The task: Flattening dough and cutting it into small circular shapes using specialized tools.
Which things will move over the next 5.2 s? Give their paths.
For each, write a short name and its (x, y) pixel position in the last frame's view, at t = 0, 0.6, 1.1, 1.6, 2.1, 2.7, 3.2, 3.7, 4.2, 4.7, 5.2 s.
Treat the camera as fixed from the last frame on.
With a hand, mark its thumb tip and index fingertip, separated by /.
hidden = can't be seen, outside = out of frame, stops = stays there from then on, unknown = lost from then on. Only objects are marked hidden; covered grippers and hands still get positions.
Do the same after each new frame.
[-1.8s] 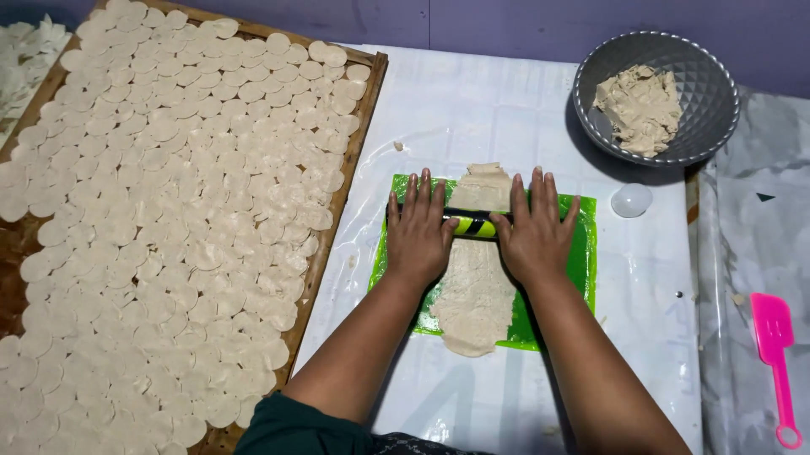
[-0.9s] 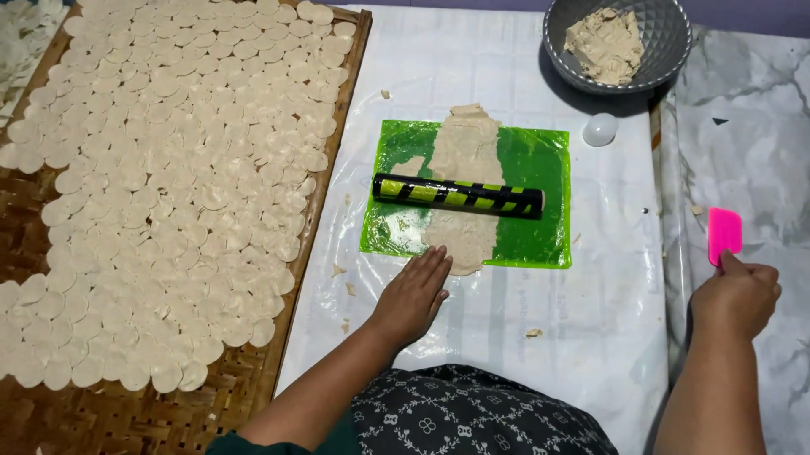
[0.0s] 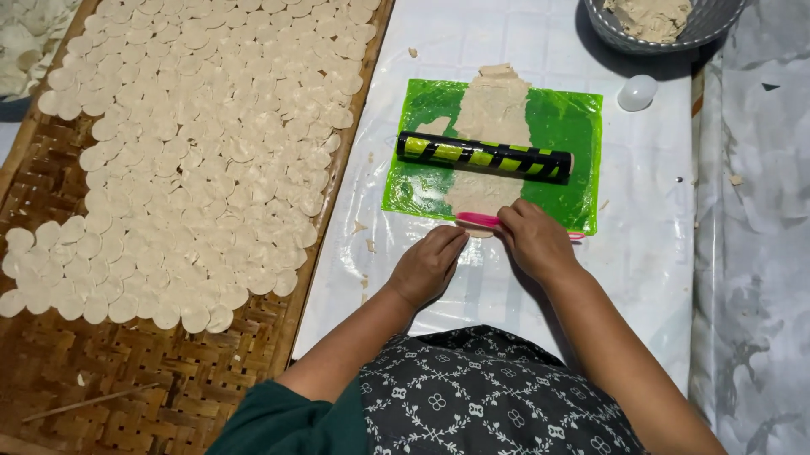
green and black striped rolling pin: (485, 157) (485, 157) (485, 157) (485, 157) (485, 157) (485, 157) (485, 157) (488, 158) (504, 113) (488, 160) (465, 186)
pink spatula: (513, 226) (509, 242) (555, 250) (559, 221) (540, 75) (528, 70) (570, 90) (599, 138) stops
small dough scrap: (478, 233) (483, 249) (467, 240) (440, 200) (451, 187) (451, 187) (451, 187) (451, 187) hidden hidden hidden
ragged dough strip: hidden hidden hidden hidden (499, 72) (499, 72) (509, 74) (463, 42) (437, 169) (440, 155) (445, 137)
left hand: (459, 253)/(465, 234) (470, 262)/(469, 240) (465, 241)/(462, 229) (444, 201)/(442, 195) (433, 179)/(434, 183) (452, 64)/(451, 65) (499, 57)/(505, 47) (456, 42)/(450, 35) (427, 168)/(424, 160) (393, 139)/(389, 121) (431, 145)/(426, 125)
right hand: (497, 231)/(507, 224) (494, 244)/(500, 240) (550, 246)/(557, 242) (558, 224)/(564, 223) (532, 83)/(536, 78) (519, 75)/(521, 71) (564, 93)/(570, 90) (526, 146)/(538, 120) (522, 155)/(544, 126) (516, 188)/(532, 154) (471, 172)/(484, 141)

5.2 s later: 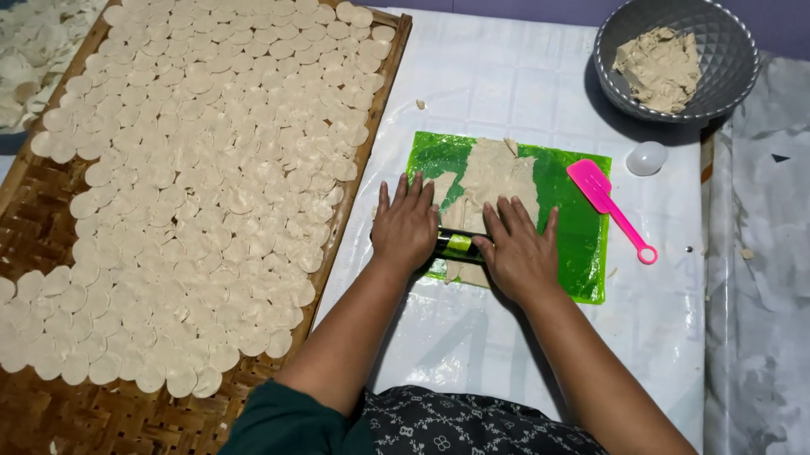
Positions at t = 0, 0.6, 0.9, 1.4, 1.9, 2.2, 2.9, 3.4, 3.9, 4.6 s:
green and black striped rolling pin: (468, 246) (466, 243) (463, 248) (467, 279) (476, 248) (469, 263) (474, 261) (480, 258) (480, 238) (494, 186)
left hand: (434, 207)/(428, 182) (437, 207)/(420, 175) (435, 275)/(429, 220) (427, 292)/(423, 248) (446, 210)/(439, 180) (439, 239)/(429, 198) (432, 213)/(425, 188) (457, 212)/(463, 183) (433, 217)/(423, 183) (454, 118)/(442, 93)
right hand: (476, 237)/(490, 203) (478, 237)/(502, 197) (484, 273)/(482, 229) (483, 306)/(491, 261) (501, 221)/(512, 194) (490, 248)/(511, 211) (500, 293)/(508, 255) (494, 283)/(511, 242) (477, 243)/(509, 208) (512, 130)/(540, 105)

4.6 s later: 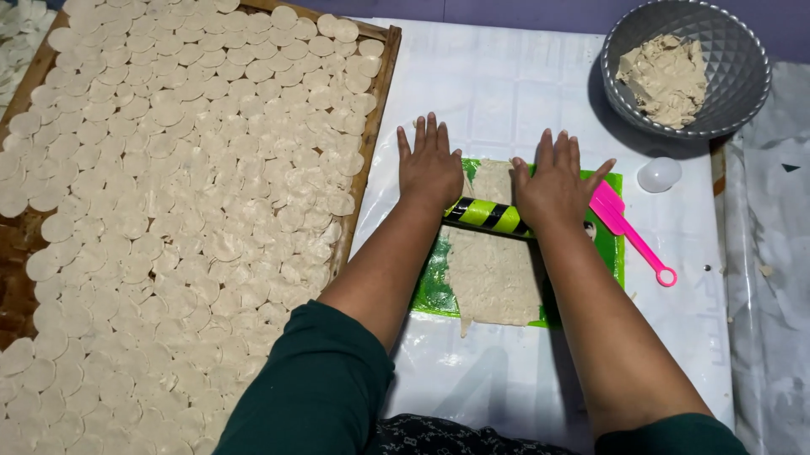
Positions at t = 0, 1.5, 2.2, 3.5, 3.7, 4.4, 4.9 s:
green and black striped rolling pin: (501, 219) (512, 176) (512, 180) (496, 146) (498, 141) (487, 218) (488, 165)
left hand: (457, 152)/(440, 123) (459, 134)/(449, 113) (452, 161)/(451, 134) (450, 90)/(432, 65) (440, 63)/(434, 36) (434, 218)/(426, 188) (436, 119)/(425, 90)
right hand: (519, 162)/(547, 133) (507, 196)/(525, 156) (516, 206)/(515, 166) (537, 86)/(538, 109) (521, 166)/(530, 133) (500, 235)/(527, 193) (516, 122)/(524, 105)

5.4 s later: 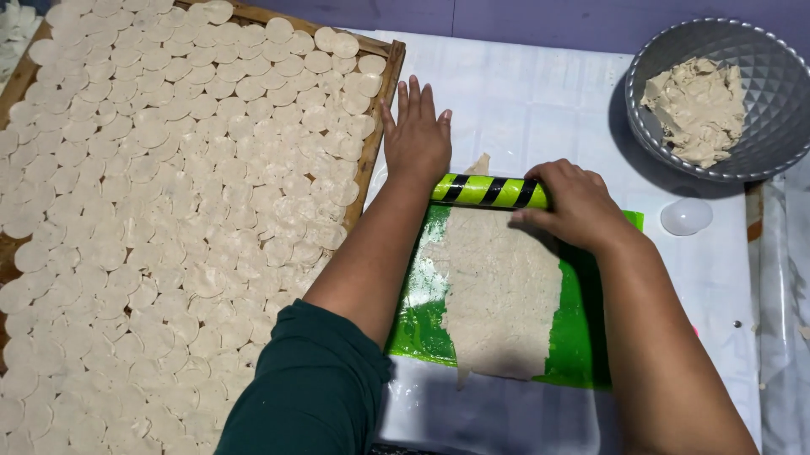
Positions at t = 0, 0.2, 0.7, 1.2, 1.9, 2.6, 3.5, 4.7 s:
green and black striped rolling pin: (499, 192) (494, 187) (480, 280) (489, 313) (487, 318) (486, 294) (502, 374) outside
left hand: (446, 111)/(425, 83) (418, 108)/(400, 74) (413, 193)/(383, 150) (443, 256)/(431, 216) (445, 263)/(430, 224) (438, 227)/(418, 185) (456, 275)/(436, 229) outside/(430, 433)
right hand: (516, 219)/(527, 182) (524, 214)/(524, 180) (510, 299)/(521, 260) (525, 268)/(542, 234) (517, 280)/(546, 242) (516, 237)/(534, 202) (554, 279)/(573, 244) outside/(542, 440)

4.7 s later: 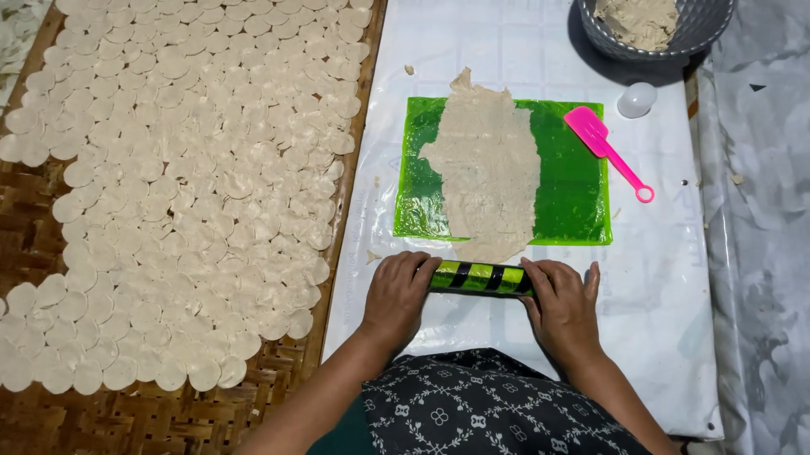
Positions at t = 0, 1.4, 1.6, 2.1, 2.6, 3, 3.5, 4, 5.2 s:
green and black striped rolling pin: (478, 278) (480, 225) (480, 186) (480, 169) (551, 158) (556, 169) stops
pink spatula: (607, 150) (607, 150) (607, 150) (607, 150) (607, 150) (616, 155) (525, 240) (550, 242) (574, 278)
curved dough scrap: hidden hidden hidden hidden hidden hidden (490, 258) (490, 258) (461, 247)
left hand: (412, 287)/(435, 257) (420, 235)/(434, 210) (414, 206)/(436, 177) (453, 186)/(439, 145) (460, 279)/(467, 253) (454, 282)/(467, 261) (456, 282)/(470, 262) (463, 281)/(470, 262) (470, 242)/(464, 242)
right hand: (523, 300)/(527, 261) (527, 253)/(519, 218) (525, 221)/(522, 187) (502, 192)/(522, 147) (579, 182)/(592, 173) (623, 181)/(624, 168) (542, 244)/(531, 238) (579, 242)/(557, 237) (590, 295)/(588, 287)

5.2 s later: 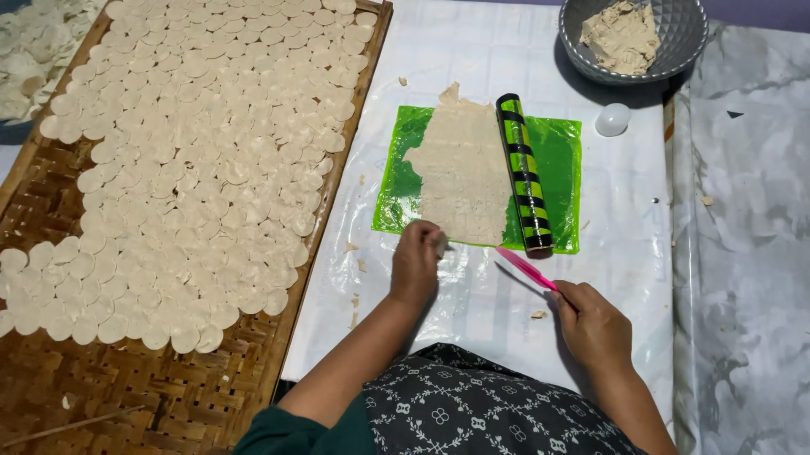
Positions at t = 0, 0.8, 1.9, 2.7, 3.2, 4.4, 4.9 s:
green and black striped rolling pin: (524, 174) (524, 174) (488, 209) (491, 200) (491, 200) (517, 177) (498, 194)
pink spatula: (542, 279) (551, 283) (521, 207) (491, 100) (541, 115) (562, 194) (562, 194)
curved dough scrap: (438, 241) (426, 204) stops
pointed dough scrap: hidden hidden hidden (455, 78) (455, 78) (404, 171) (419, 197)
left hand: (444, 236)/(440, 237) (419, 192)/(425, 185) (425, 234)/(409, 195) (423, 224)/(410, 192) (427, 168)/(424, 142) (400, 172)/(404, 158) (384, 200)/(389, 162)
right hand: (554, 295)/(554, 289) (562, 298)/(561, 287) (520, 216)/(532, 204) (485, 107)/(488, 109) (547, 120)/(543, 122) (522, 227)/(548, 204) (521, 244)/(545, 209)

